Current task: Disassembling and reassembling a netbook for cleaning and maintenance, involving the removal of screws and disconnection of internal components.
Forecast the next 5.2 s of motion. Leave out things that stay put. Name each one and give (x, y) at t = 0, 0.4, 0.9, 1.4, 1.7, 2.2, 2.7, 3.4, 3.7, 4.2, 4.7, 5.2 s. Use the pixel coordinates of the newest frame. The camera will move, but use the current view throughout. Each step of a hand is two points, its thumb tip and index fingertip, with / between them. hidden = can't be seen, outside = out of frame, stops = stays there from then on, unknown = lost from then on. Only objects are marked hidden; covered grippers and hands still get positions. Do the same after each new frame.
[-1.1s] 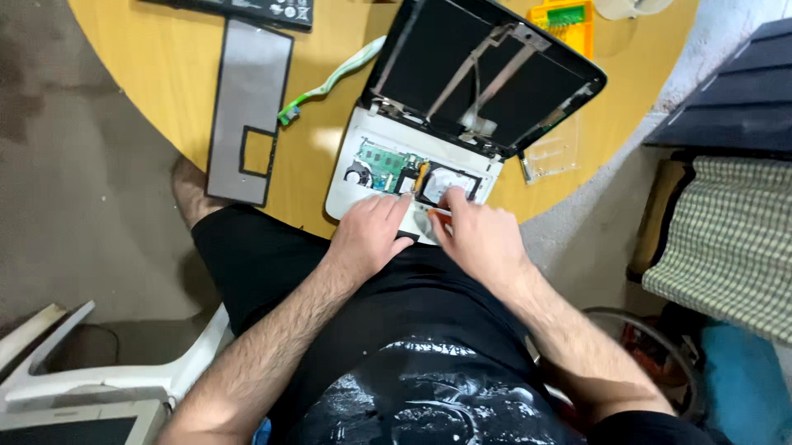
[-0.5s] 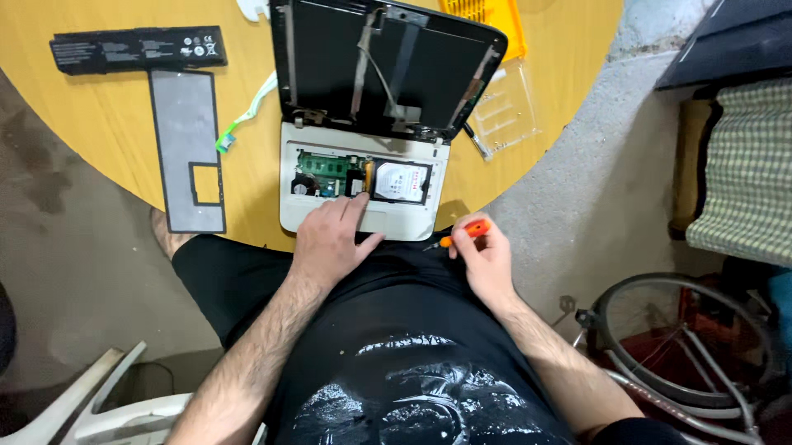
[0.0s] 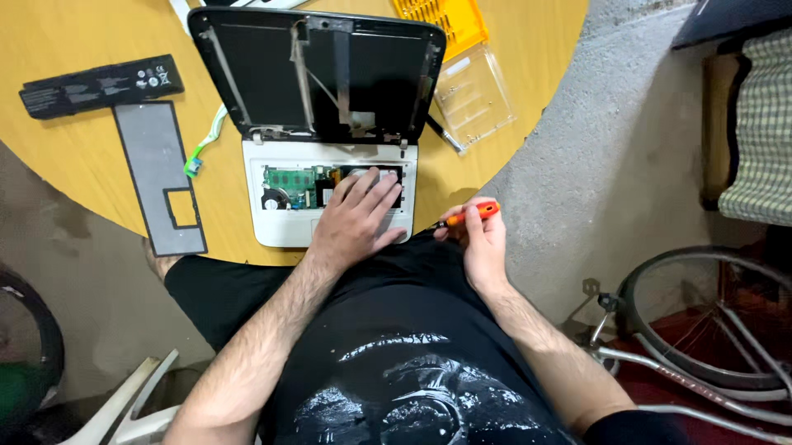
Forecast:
orange-handled screwdriver: (468, 215) (518, 137) (499, 91) (487, 75) (507, 75) (505, 62) (502, 112) (451, 172) (450, 173) stops
left hand: (407, 226)/(400, 186) (404, 226)/(398, 185) (403, 225)/(397, 186) (402, 226)/(395, 186) (402, 224)/(395, 186) (400, 224)/(394, 186) (403, 220)/(396, 185) (408, 192)/(403, 179) (404, 187)/(397, 189) stops
right hand: (473, 207)/(467, 206) (500, 133)/(523, 127) (477, 90)/(502, 78) (469, 76)/(490, 68) (486, 71)/(510, 70) (485, 63)/(507, 61) (490, 108)/(506, 100) (443, 169)/(454, 164) (441, 171)/(454, 163) (434, 174)/(449, 167) stops

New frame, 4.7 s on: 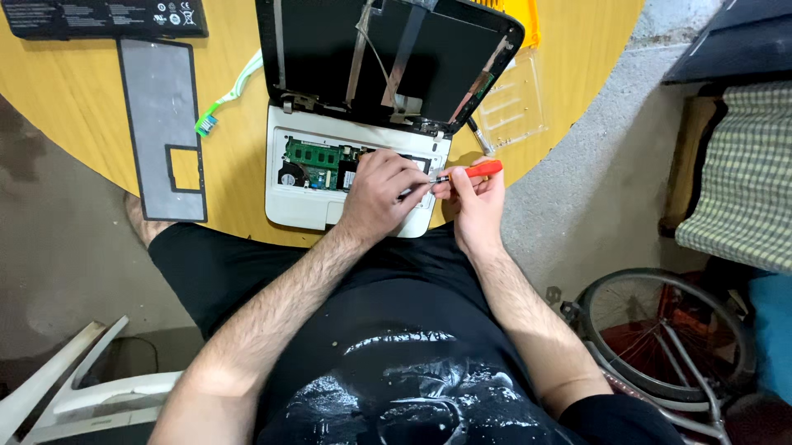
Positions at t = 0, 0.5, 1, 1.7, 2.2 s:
left hand: (429, 182)/(426, 182) (430, 182)/(424, 181) (433, 193)/(428, 180) stops

